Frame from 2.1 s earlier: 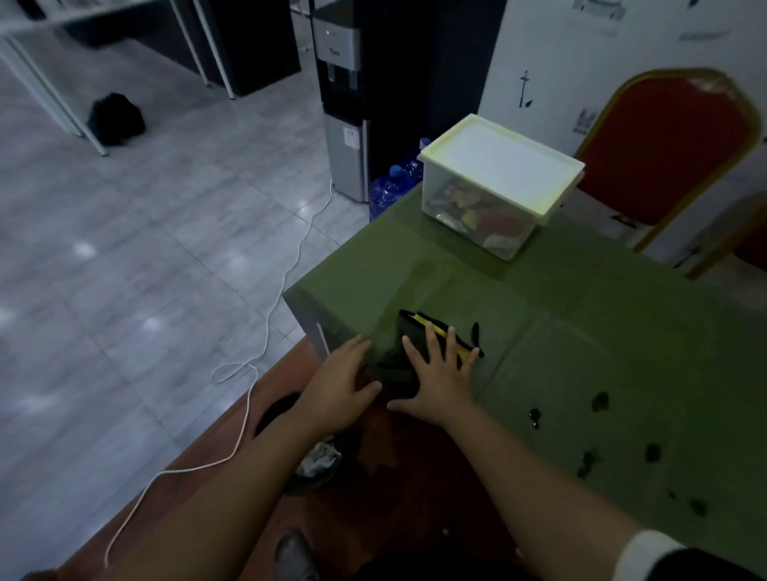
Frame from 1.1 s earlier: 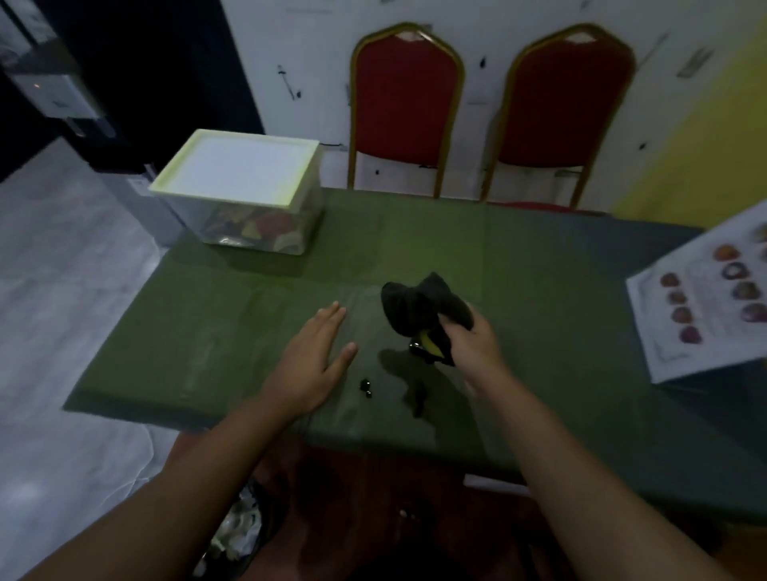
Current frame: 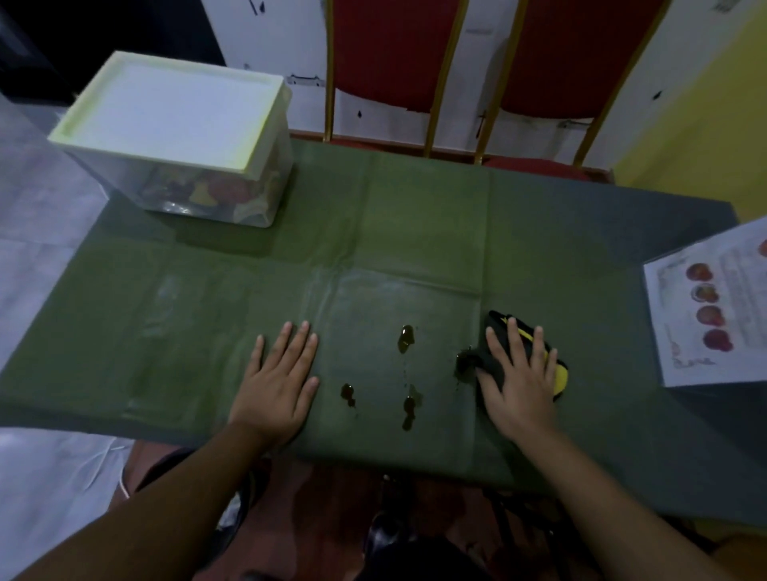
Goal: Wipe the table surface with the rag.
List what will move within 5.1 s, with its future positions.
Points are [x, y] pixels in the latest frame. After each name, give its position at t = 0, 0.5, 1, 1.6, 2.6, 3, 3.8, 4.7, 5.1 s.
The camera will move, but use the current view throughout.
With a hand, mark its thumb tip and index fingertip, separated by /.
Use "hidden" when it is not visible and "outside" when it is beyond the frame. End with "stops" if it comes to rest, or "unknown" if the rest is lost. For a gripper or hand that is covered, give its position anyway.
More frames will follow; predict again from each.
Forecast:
dark grey and yellow rag: [515, 357] [454, 329] [397, 327] [385, 339] [375, 394] [430, 424] [481, 298] [470, 361] [468, 416]
right hand: [480, 367]/[491, 331] [419, 333]/[436, 298] [360, 344]/[372, 305] [333, 357]/[357, 306] [331, 444]/[336, 388] [400, 470]/[397, 420] [477, 281]/[485, 270] [458, 384]/[460, 347] [457, 450]/[450, 406]

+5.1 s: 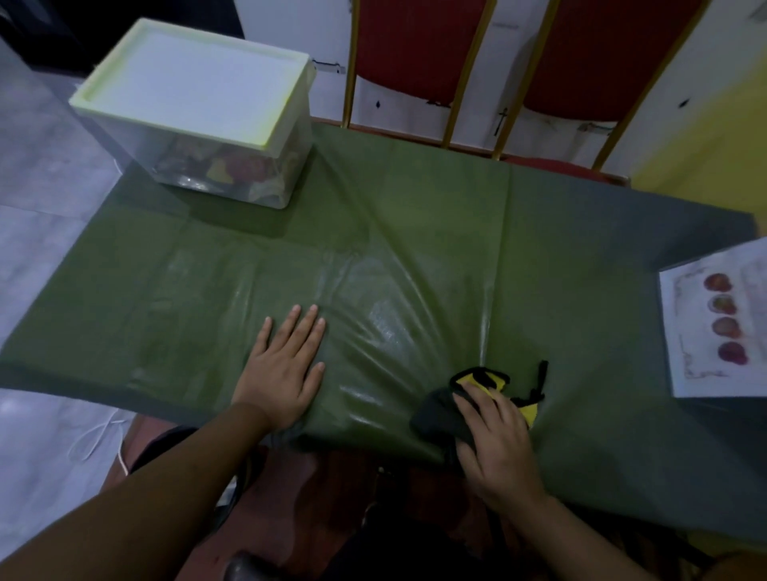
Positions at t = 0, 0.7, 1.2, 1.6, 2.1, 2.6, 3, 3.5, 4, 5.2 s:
dark grey and yellow rag: [473, 411] [432, 302] [422, 326] [409, 405] [442, 345] [422, 352] [438, 359] [441, 357] [478, 364] outside
left hand: [319, 361]/[316, 320] [313, 367]/[310, 325] [314, 368]/[312, 324] [315, 368]/[312, 325] [314, 367]/[311, 325] [319, 367]/[314, 325] [426, 341]/[401, 315] [434, 335]/[434, 329] [479, 329]/[496, 318] outside
right hand: [461, 444]/[456, 400] [403, 330]/[414, 282] [410, 347]/[404, 314] [392, 462]/[376, 410] [447, 359]/[440, 320] [421, 363]/[444, 315] [453, 372]/[477, 359] [458, 363]/[471, 364] [517, 370]/[485, 354] outside

